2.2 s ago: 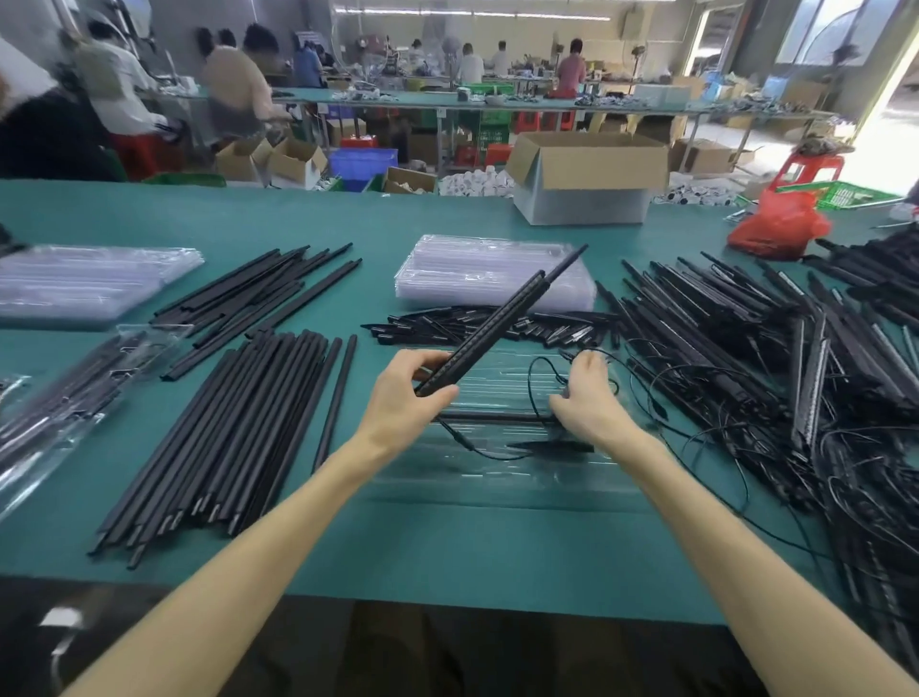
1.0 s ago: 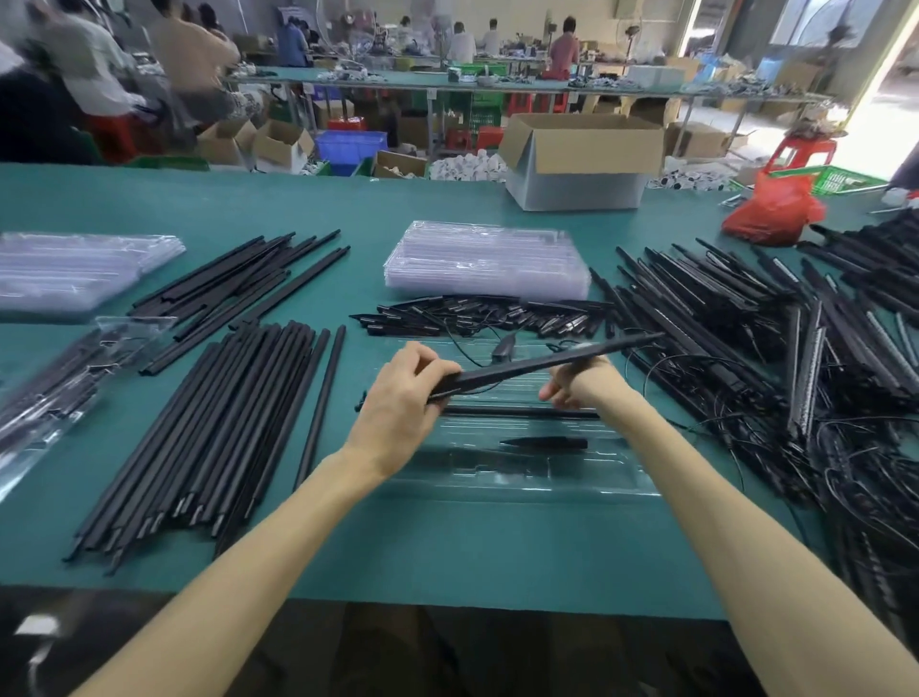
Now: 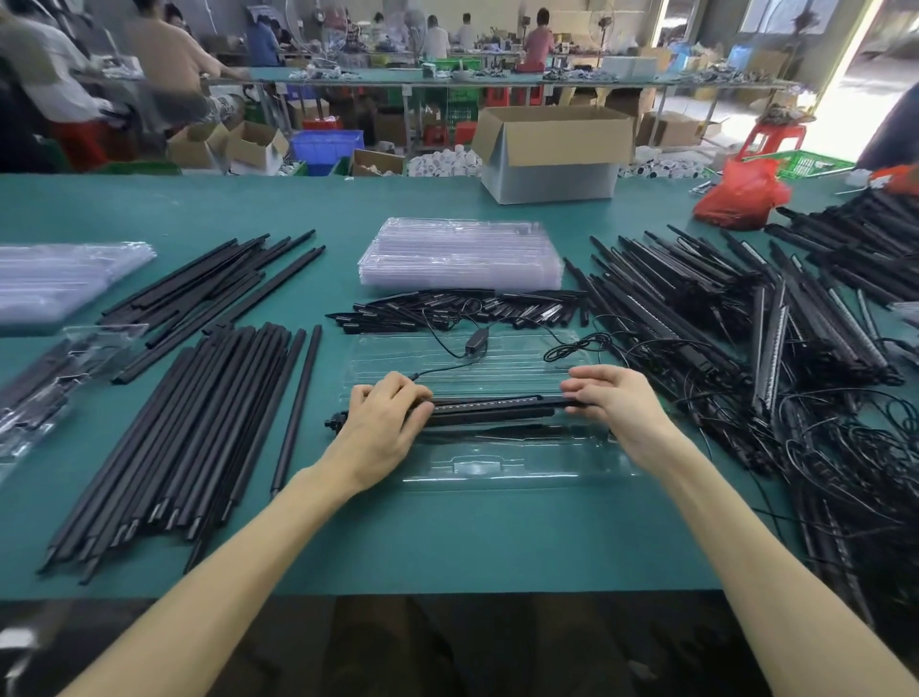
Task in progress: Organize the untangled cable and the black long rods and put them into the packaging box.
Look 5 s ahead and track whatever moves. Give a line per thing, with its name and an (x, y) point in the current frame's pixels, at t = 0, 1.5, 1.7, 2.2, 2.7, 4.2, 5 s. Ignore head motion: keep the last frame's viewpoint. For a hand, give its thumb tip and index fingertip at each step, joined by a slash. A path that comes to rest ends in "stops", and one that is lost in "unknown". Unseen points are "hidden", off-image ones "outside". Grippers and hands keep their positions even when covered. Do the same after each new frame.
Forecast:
bundle of black light rods: (467, 410) (460, 416) (458, 415) (462, 406) (460, 400) (451, 361) (445, 370)
black cable with inline controller: (477, 342) (477, 342) (477, 342) (477, 342) (477, 342) (557, 374) (593, 416)
left hand: (431, 403)/(432, 397) (363, 421)/(370, 403) (356, 425)/(365, 400) (373, 412)/(377, 398) (373, 393)/(374, 383) (360, 364)/(366, 368) (354, 365)/(357, 370)
right hand: (581, 400)/(571, 380) (569, 421)/(559, 415) (565, 421)/(557, 413) (575, 387)/(562, 389) (571, 393)/(560, 394) (474, 379)/(479, 385) (617, 352)/(625, 352)

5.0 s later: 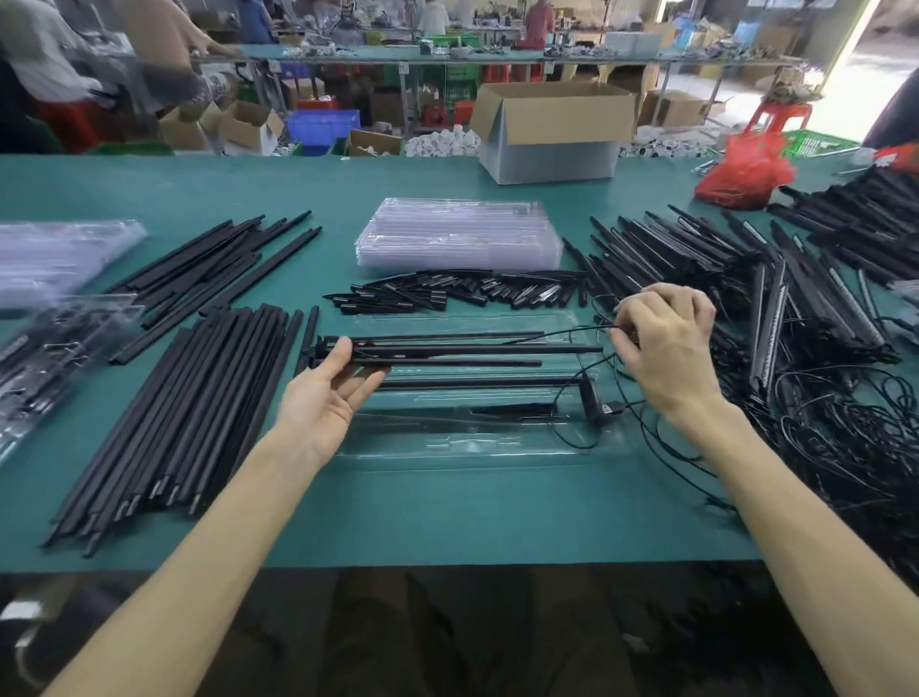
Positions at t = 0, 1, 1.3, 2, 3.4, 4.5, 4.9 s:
bundle of black light rods: (445, 349) (460, 361) (464, 390) (468, 398) (463, 398) stops
black cable with inline controller: (592, 395) (590, 409) (592, 413) (580, 404) (584, 372) (571, 363) (591, 374)
left hand: (354, 344)/(357, 350) (366, 363)/(366, 370) (378, 383)/(368, 388) (440, 401)/(446, 381) (438, 403)/(432, 406) (440, 407)/(443, 394) (441, 403)/(445, 387)
right hand: (616, 331)/(624, 331) (632, 363)/(623, 358) (655, 388)/(621, 376) (559, 420)/(568, 404) (594, 414)/(589, 389) (571, 385)/(564, 363) (533, 377)/(536, 377)

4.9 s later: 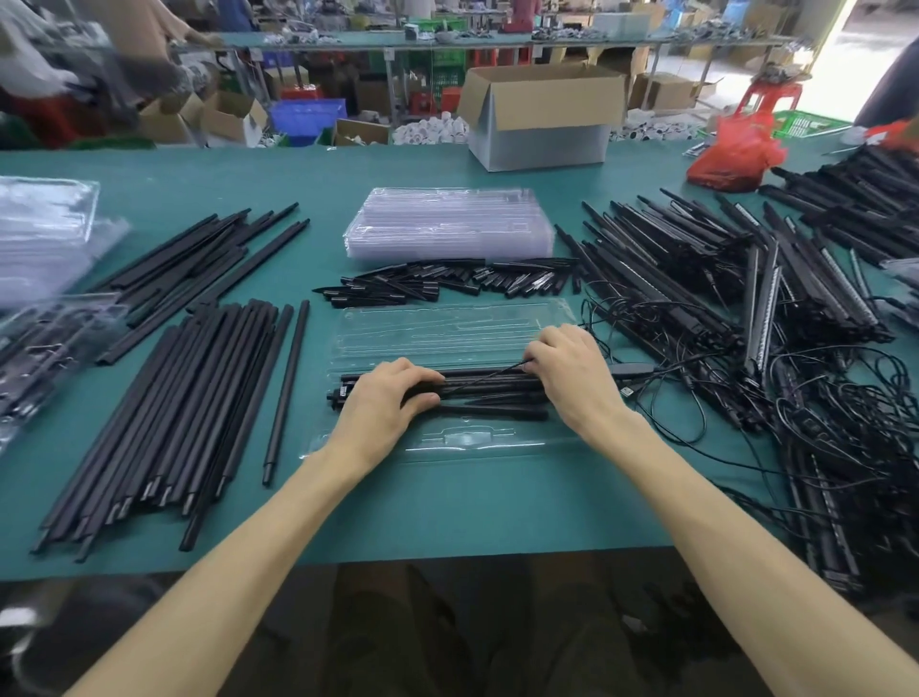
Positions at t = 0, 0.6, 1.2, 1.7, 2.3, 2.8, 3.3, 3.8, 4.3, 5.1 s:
bundle of black light rods: (457, 392) (469, 393) (478, 394) (478, 383) (476, 387) (473, 390) (468, 389) (468, 389) (461, 388) (459, 392)
black cable with inline controller: (589, 359) (587, 390) (593, 387) (595, 382) (622, 393) (625, 397) (642, 373) (655, 338) (701, 321) (552, 381)
left hand: (437, 392)/(441, 377) (435, 392)/(438, 377) (515, 394)/(519, 370) (528, 398)/(528, 371) (532, 415)/(527, 371) (527, 393)/(528, 372) (534, 389)/(523, 368) (535, 390)/(522, 368) (533, 390)/(521, 369) (525, 357)/(525, 391)
right hand: (530, 364)/(533, 363) (571, 404)/(580, 409) (577, 410)/(574, 408) (580, 409)/(563, 404) (630, 377)/(634, 376) (651, 399)/(634, 369) (673, 357)/(663, 343) (708, 305)/(691, 293) (785, 282)/(783, 273) (526, 419)/(515, 398)

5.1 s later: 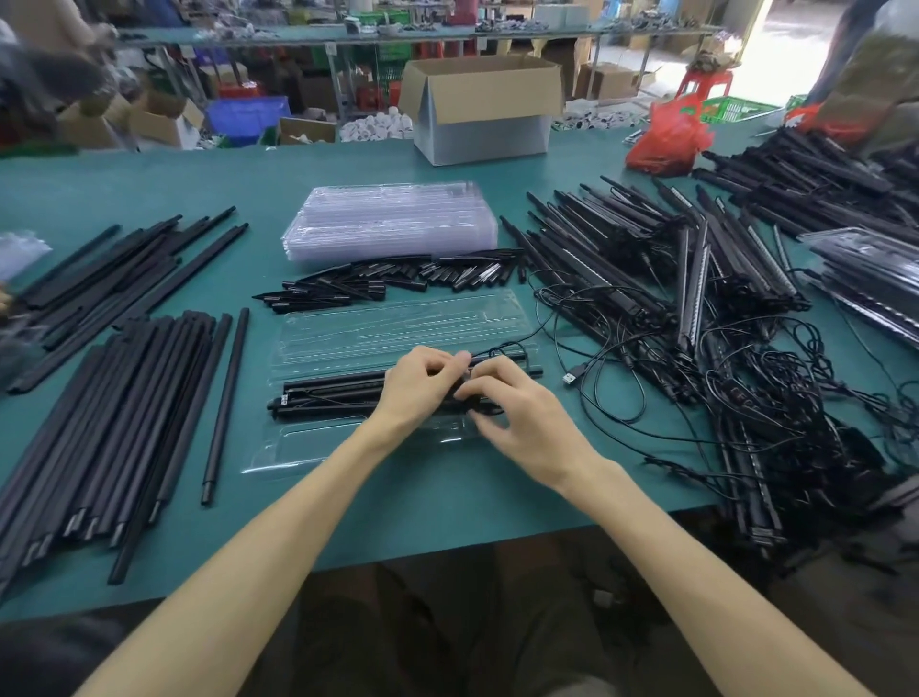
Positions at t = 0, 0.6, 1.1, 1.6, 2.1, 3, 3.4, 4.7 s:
black cable with inline controller: (495, 374) (484, 402) (458, 409) (482, 417) (519, 371) (457, 365) (429, 350) (422, 405)
left hand: (468, 352)/(471, 386) (464, 368)/(467, 374) (469, 363)/(471, 373) (482, 379)/(483, 383) (489, 385)/(491, 373) (462, 372)/(451, 370) (386, 333)/(395, 328) (394, 439)/(396, 421)
right hand: (471, 414)/(459, 394) (519, 353)/(518, 358) (460, 367)/(456, 354) (481, 378)/(490, 366) (521, 278)/(541, 259) (472, 337)/(459, 289) (498, 401)/(511, 383) (478, 388)/(479, 388)

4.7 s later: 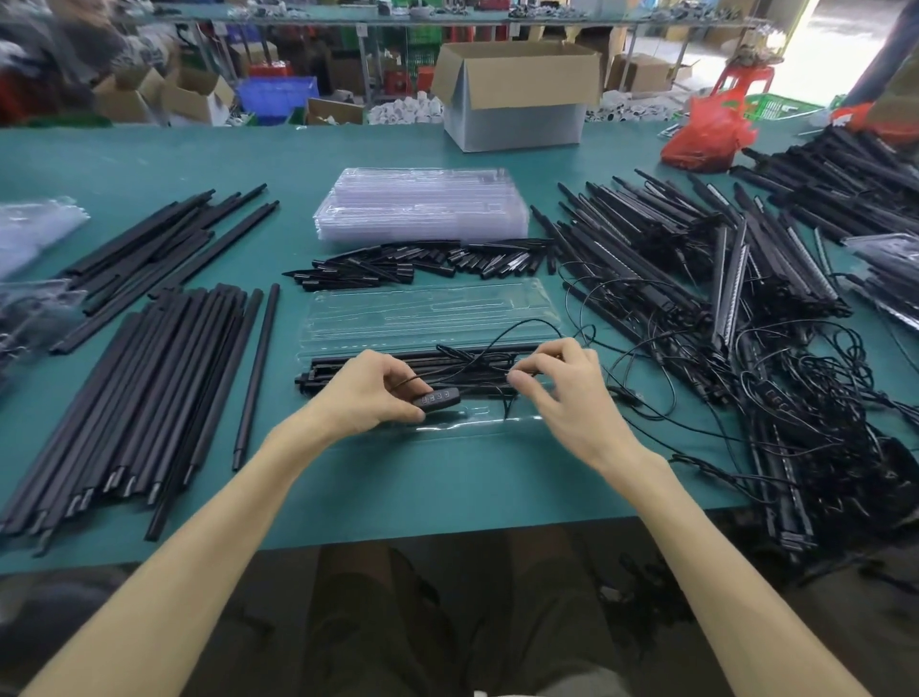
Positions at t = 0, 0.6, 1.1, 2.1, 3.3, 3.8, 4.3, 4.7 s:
black cable with inline controller: (452, 388) (451, 407) (449, 410) (452, 411) (463, 390) (458, 390) (462, 389) (487, 388)
left hand: (423, 420)/(425, 402) (430, 425)/(436, 404) (432, 422)/(434, 405) (442, 419)/(434, 408) (455, 361)/(443, 379) (427, 344)/(429, 362) (409, 339)/(416, 355) (408, 340)/(417, 357)
right hand: (510, 374)/(510, 375) (480, 404)/(472, 403) (471, 400)/(471, 405) (472, 403)/(472, 407) (506, 402)/(493, 395) (509, 403)/(501, 388) (513, 400)/(513, 380) (605, 385)/(617, 375)

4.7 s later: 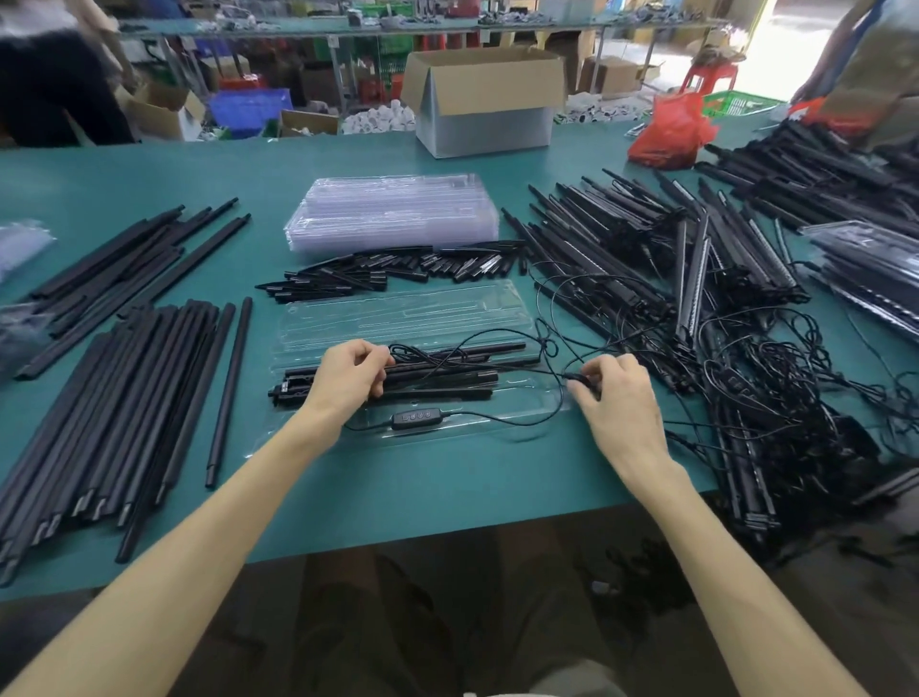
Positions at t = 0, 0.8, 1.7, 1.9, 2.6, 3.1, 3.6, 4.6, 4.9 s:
black cable with inline controller: (459, 391) (434, 392) (451, 382) (476, 375) (514, 371) (507, 372) (503, 378) (490, 395) (499, 393)
left hand: (379, 347)/(389, 363) (313, 353)/(334, 356) (433, 336)/(437, 331) (469, 326)/(465, 329) (503, 379)/(510, 373) (504, 399)/(503, 396) (499, 386)/(479, 381) (496, 383)/(493, 369) (493, 386)/(498, 372)
right hand: (575, 381)/(586, 370) (547, 363)/(539, 366) (532, 373)/(525, 365) (536, 361)/(532, 355) (553, 346)/(553, 338) (515, 367)/(511, 367) (534, 353)/(530, 361) (524, 376)/(539, 373) (523, 390)/(523, 370)

